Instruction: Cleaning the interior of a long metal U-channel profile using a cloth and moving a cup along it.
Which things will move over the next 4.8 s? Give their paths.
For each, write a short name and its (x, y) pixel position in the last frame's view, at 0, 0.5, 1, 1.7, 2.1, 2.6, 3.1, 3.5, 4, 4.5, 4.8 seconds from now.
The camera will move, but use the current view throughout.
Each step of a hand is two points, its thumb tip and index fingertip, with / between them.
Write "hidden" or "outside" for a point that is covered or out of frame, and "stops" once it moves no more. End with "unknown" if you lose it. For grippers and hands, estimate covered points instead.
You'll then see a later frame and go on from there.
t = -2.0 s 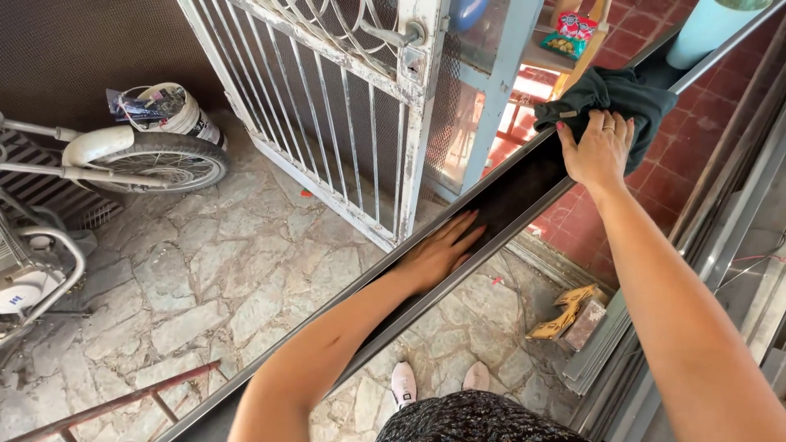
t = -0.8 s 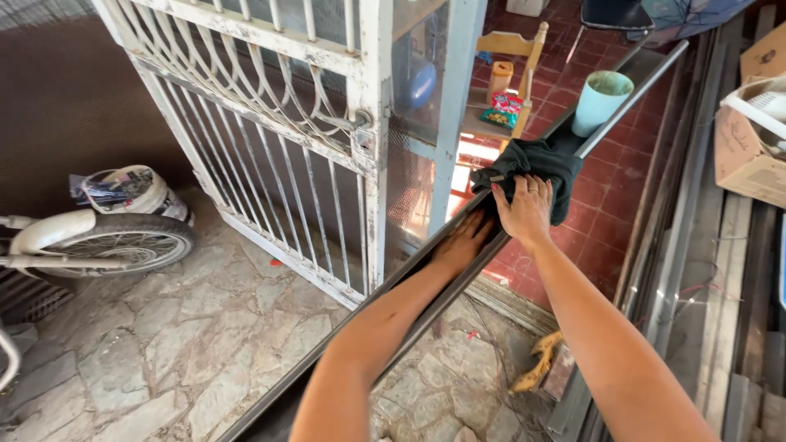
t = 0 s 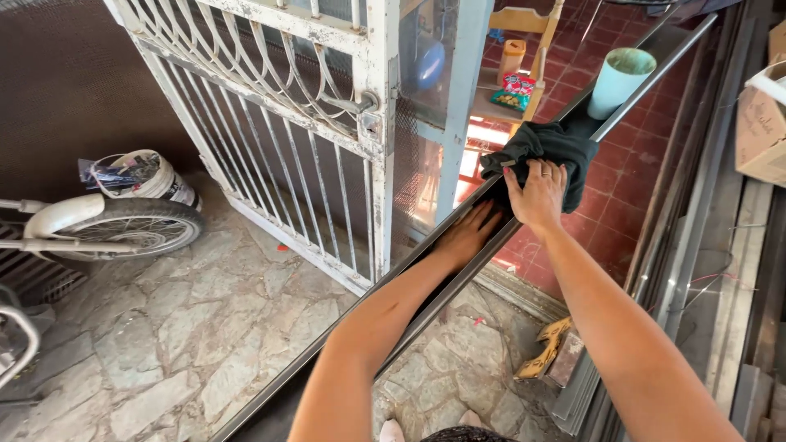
small pale scrubbing pad: hidden hidden hidden hidden hidden (338, 364) (379, 319) (368, 332) (318, 375) (455, 244) (480, 216)
left hand: (482, 235)/(501, 216) (417, 310)/(442, 286) (395, 328)/(427, 302) (379, 365)/(393, 331) (409, 301)/(449, 270) (329, 391)/(377, 367) (380, 351)/(413, 325) (364, 363)/(401, 335) (321, 408)/(357, 373) (469, 266)/(489, 246) (493, 238)/(512, 220)

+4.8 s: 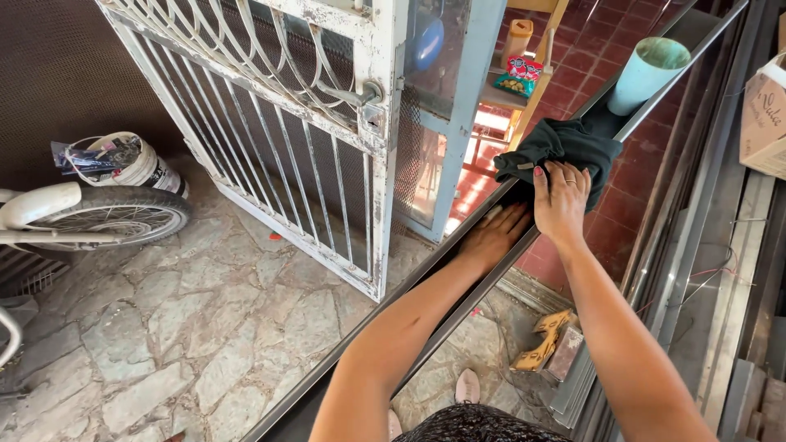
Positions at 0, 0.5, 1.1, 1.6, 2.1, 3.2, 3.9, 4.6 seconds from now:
small pale scrubbing pad: (494, 214) hidden hidden hidden hidden hidden (409, 308) hidden
left hand: (508, 237)/(529, 219) (368, 417)/(377, 371) (496, 263)/(506, 233) (527, 225)/(537, 204) (408, 352)/(434, 314) (550, 205)/(559, 186) (407, 343)/(451, 310) (520, 226)/(536, 211)
right hand: (534, 169)/(544, 165) (545, 172)/(553, 161) (536, 175)/(551, 165) (532, 177)/(549, 167) (548, 174)/(560, 160) (550, 172)/(565, 161) (547, 179)/(558, 161) (537, 179)/(552, 161)

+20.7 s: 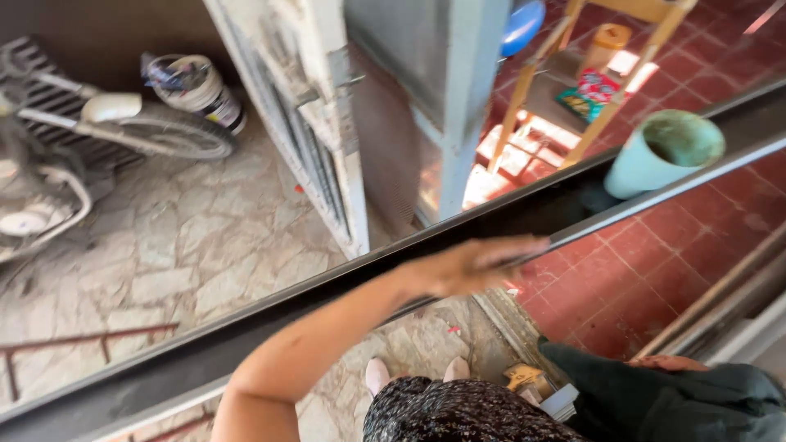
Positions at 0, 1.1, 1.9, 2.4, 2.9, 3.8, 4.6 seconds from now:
dark green cloth: hidden (198, 371) (177, 393) (196, 399) (214, 404) (302, 351) (443, 280)
left hand: (523, 284)/(552, 247) (23, 441)/(18, 421) (112, 431)/(146, 421) (137, 438)/(170, 405) outside/(192, 414) (264, 393)/(289, 360) (419, 317)/(437, 293)

